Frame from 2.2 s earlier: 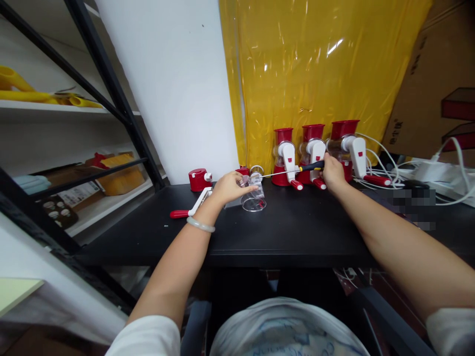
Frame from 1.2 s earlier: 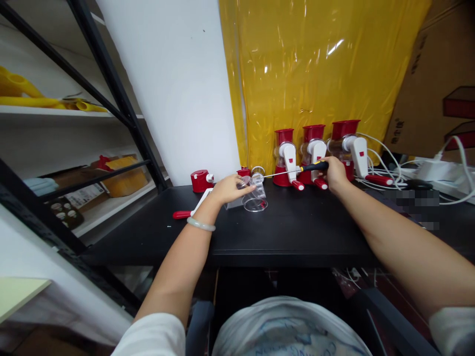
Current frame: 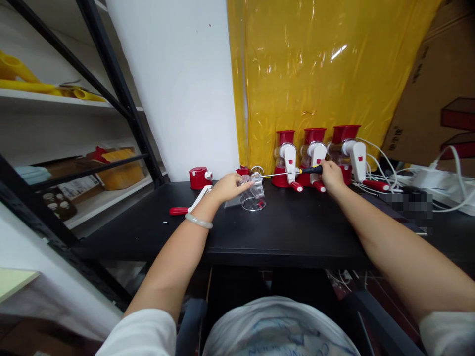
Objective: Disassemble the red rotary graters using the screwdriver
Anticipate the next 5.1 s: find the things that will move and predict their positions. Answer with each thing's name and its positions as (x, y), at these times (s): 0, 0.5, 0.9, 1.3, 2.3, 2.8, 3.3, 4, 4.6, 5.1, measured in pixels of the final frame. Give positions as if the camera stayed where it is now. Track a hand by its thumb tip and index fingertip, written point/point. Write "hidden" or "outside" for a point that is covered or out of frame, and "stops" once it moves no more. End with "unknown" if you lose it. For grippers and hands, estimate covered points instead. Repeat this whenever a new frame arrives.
right hand: (320, 159)/(320, 167) (319, 160)/(321, 168) (320, 163)/(320, 166) (320, 159)/(320, 164) (319, 160)/(321, 159) (322, 162)/(328, 160) stops

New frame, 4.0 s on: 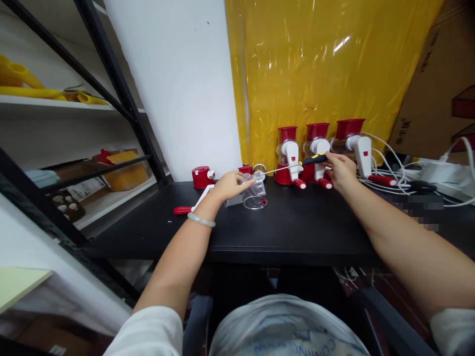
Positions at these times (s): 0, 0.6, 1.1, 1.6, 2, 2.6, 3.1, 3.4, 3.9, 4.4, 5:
right hand: (325, 154)/(328, 156) (324, 152)/(329, 155) (327, 150)/(330, 155) (325, 154)/(328, 153) (326, 156)/(327, 151) (325, 160)/(327, 151) (325, 161)/(328, 152) (322, 159)/(329, 153) (319, 154)/(327, 152) (319, 150)/(321, 153) (314, 157)/(322, 154)

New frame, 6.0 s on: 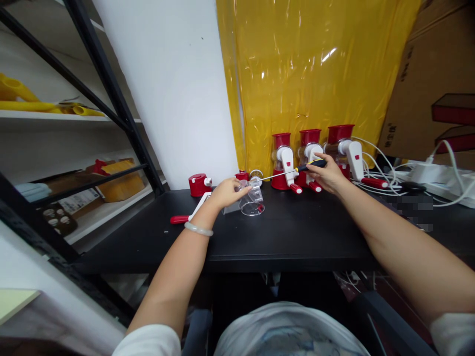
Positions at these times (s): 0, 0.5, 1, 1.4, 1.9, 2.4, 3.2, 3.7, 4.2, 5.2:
right hand: (304, 167)/(316, 155) (306, 166)/(316, 154) (305, 166)/(315, 152) (305, 168)/(315, 151) (305, 168)/(316, 149) (307, 163)/(317, 155) (304, 167)/(317, 157) (311, 155)/(318, 159) stops

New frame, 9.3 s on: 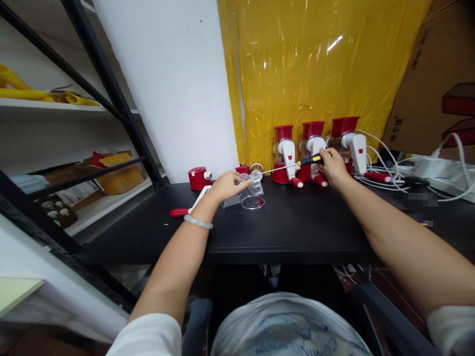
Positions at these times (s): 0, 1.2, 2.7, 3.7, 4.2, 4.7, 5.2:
black and yellow screwdriver: (298, 163) (299, 164) (299, 162) (304, 159) (305, 159) stops
clear plastic grater housing: (248, 190) (249, 189) (249, 190) (248, 185) (245, 180) (246, 180) (239, 177)
left hand: (252, 181)/(238, 190) (252, 181)/(239, 191) (253, 181)/(241, 191) (253, 185)/(242, 186) (253, 188)/(249, 179) (252, 188)/(249, 178) (241, 174)/(234, 174)
right hand: (316, 148)/(322, 154) (318, 153)/(321, 154) (317, 151)/(321, 152) (322, 143)/(326, 148) (325, 142)/(329, 148) (323, 142)/(330, 150) (327, 143)/(331, 150)

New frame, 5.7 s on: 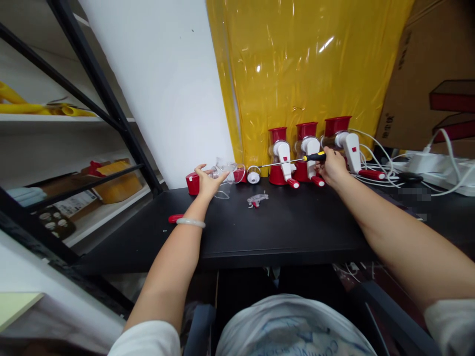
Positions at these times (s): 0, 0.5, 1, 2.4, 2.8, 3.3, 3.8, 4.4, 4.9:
black and yellow screwdriver: (304, 158) (298, 166) (302, 162) (298, 166) (298, 166) (303, 164) (306, 163) stops
clear plastic grater housing: (223, 176) (222, 180) (220, 167) (212, 174) stops
left hand: (227, 175)/(207, 167) (227, 178)/(207, 164) (222, 165)/(204, 159) (217, 169)/(198, 164) (216, 168)/(196, 163) (242, 163)/(239, 155) (263, 181)/(265, 182) (265, 184)/(270, 180) (265, 185)/(270, 185)
right hand: (321, 147)/(325, 152) (316, 150)/(321, 152) (317, 148)/(321, 151) (315, 148)/(318, 151) (315, 147)/(319, 150) (323, 140)/(326, 146) (331, 135)/(330, 142) (332, 135)/(329, 141) (334, 132)/(327, 140)

